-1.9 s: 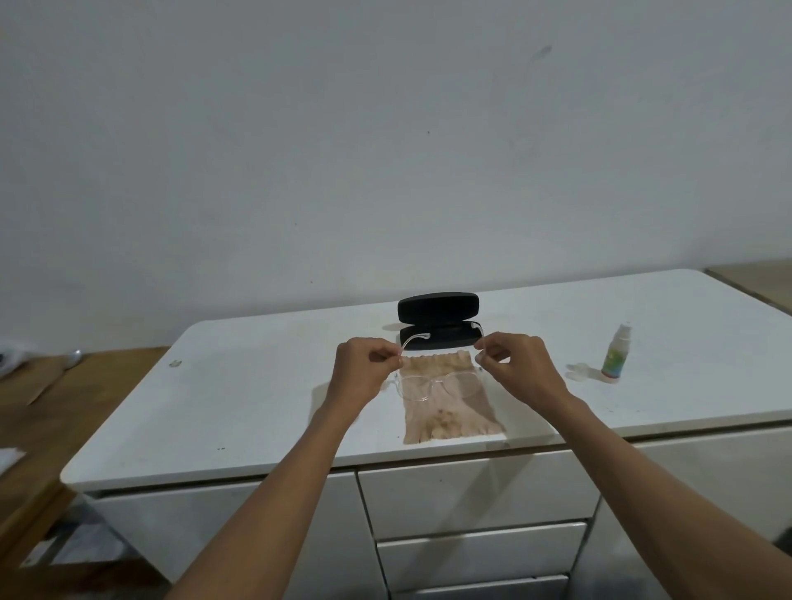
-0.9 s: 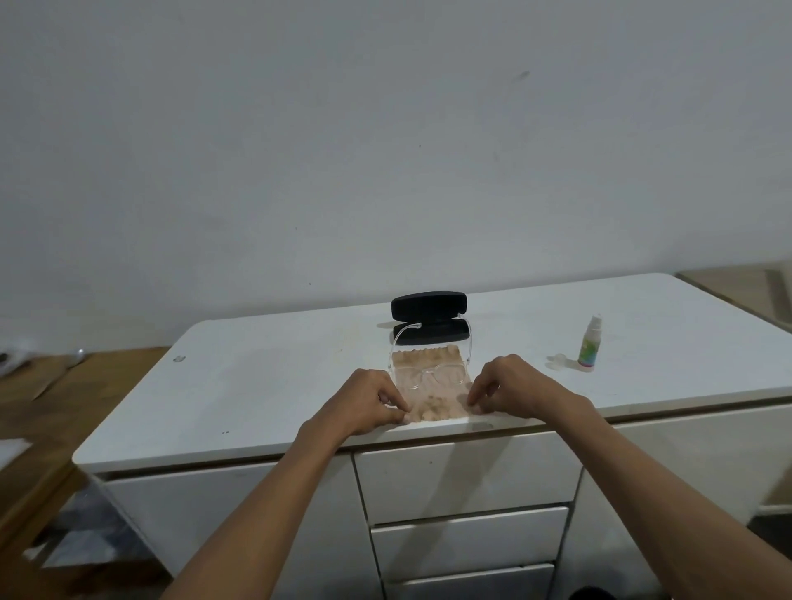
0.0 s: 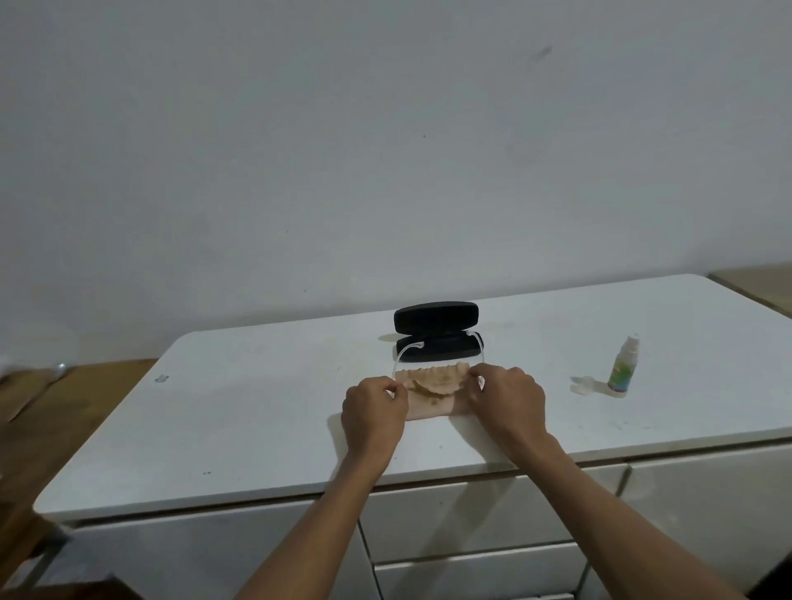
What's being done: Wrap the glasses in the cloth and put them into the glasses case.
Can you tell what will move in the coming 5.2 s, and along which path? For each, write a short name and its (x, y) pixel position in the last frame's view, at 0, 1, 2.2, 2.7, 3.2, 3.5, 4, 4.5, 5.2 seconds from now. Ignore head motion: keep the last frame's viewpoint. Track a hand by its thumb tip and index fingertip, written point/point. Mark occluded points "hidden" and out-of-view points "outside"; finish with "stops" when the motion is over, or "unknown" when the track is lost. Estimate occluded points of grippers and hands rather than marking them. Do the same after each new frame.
left hand: (398, 383)/(400, 387) (419, 387)/(422, 370) (405, 376)/(401, 375) (391, 382)/(406, 377) (375, 392)/(401, 385) (392, 392)/(396, 384) (393, 389)/(399, 376) (395, 392)/(421, 379) (415, 406)/(414, 385)
right hand: (474, 370)/(470, 368) (475, 389)/(461, 380) (463, 370)/(466, 368) (486, 367)/(471, 369) (493, 383)/(469, 380) (489, 391)/(475, 383) (484, 385)/(480, 378) (477, 377)/(476, 372) (471, 397)/(462, 386)

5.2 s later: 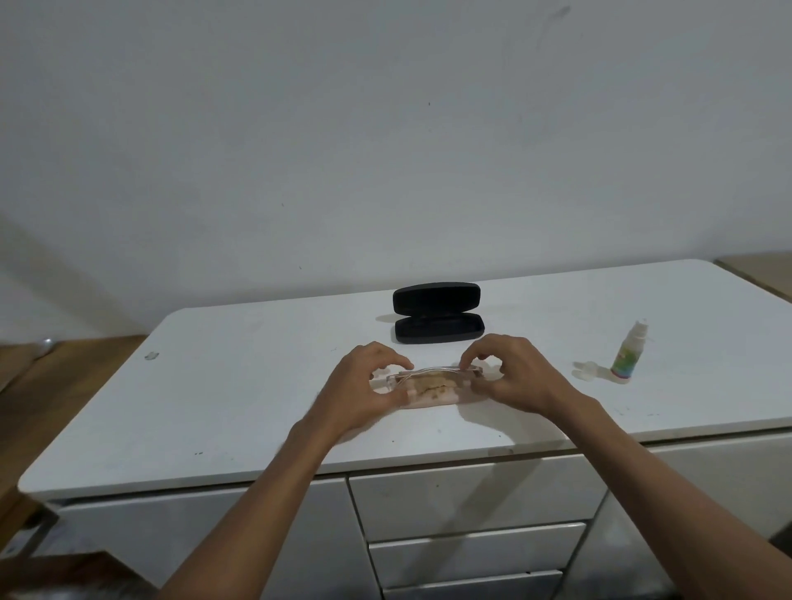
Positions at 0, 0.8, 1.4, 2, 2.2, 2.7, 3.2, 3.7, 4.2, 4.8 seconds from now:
clear-framed glasses: (436, 380) (435, 381) (436, 326) (432, 315) (432, 318) stops
stained beige cloth: (436, 390) (435, 387) (434, 332) (431, 321) (432, 322) stops
left hand: (414, 389)/(413, 368) (415, 402)/(413, 371) (409, 347)/(414, 318) (413, 332)/(417, 308) (416, 334)/(417, 312) (416, 333)/(421, 316) (409, 338)/(411, 333) (407, 337)/(411, 327) (402, 284)/(404, 290) (402, 311)/(404, 303)
right hand: (471, 381)/(462, 370) (462, 402)/(457, 369) (467, 343)/(457, 315) (460, 329)/(454, 305) (459, 325)/(454, 309) (461, 322)/(451, 316) (475, 337)/(470, 334) (472, 330)/(471, 330) (466, 282)/(466, 287) (470, 305)/(471, 304)

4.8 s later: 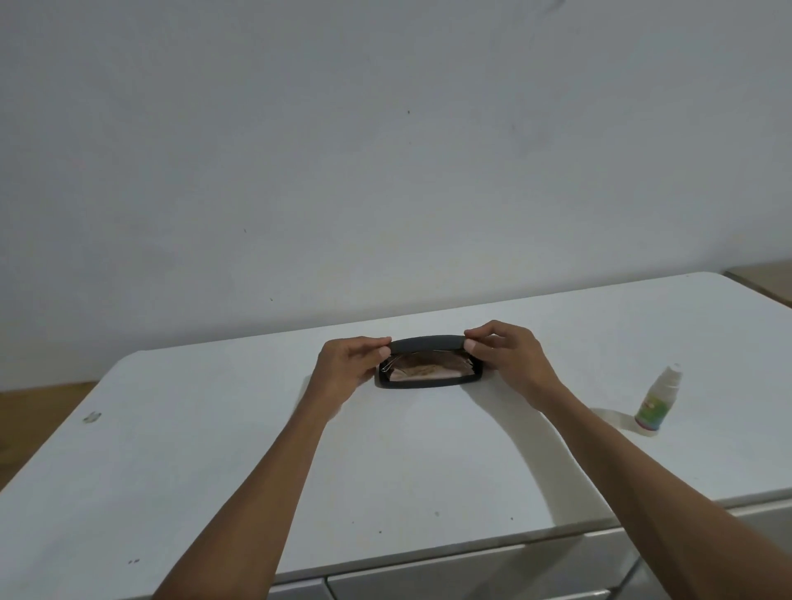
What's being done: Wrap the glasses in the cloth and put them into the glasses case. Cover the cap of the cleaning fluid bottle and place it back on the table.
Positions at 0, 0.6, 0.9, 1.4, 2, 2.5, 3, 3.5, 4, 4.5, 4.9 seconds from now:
black glasses case: (428, 360) (430, 363) (429, 362) (410, 312) stops
clear plastic bottle cap: (603, 424) (603, 424) (603, 424) (603, 424) (603, 424) (603, 424) (603, 424) (613, 389) (668, 351) (671, 367) (660, 365)
left hand: (387, 352)/(390, 341) (389, 377)/(390, 358) (395, 380)/(388, 356) (383, 325)/(374, 308) (379, 333)/(374, 315) (480, 345)/(470, 318) (627, 437)/(627, 398) (613, 404)/(619, 383) (668, 363)/(666, 345) (664, 377)/(672, 358) (671, 391)/(654, 335)
right hand: (465, 343)/(467, 341) (471, 365)/(470, 355) (462, 376)/(459, 351) (439, 321)/(439, 299) (440, 325)/(435, 311) (530, 286)/(526, 274) (645, 407)/(670, 366) (659, 408)/(659, 389) (659, 403)/(656, 389) (661, 407)/(653, 383) (649, 407)/(651, 390)

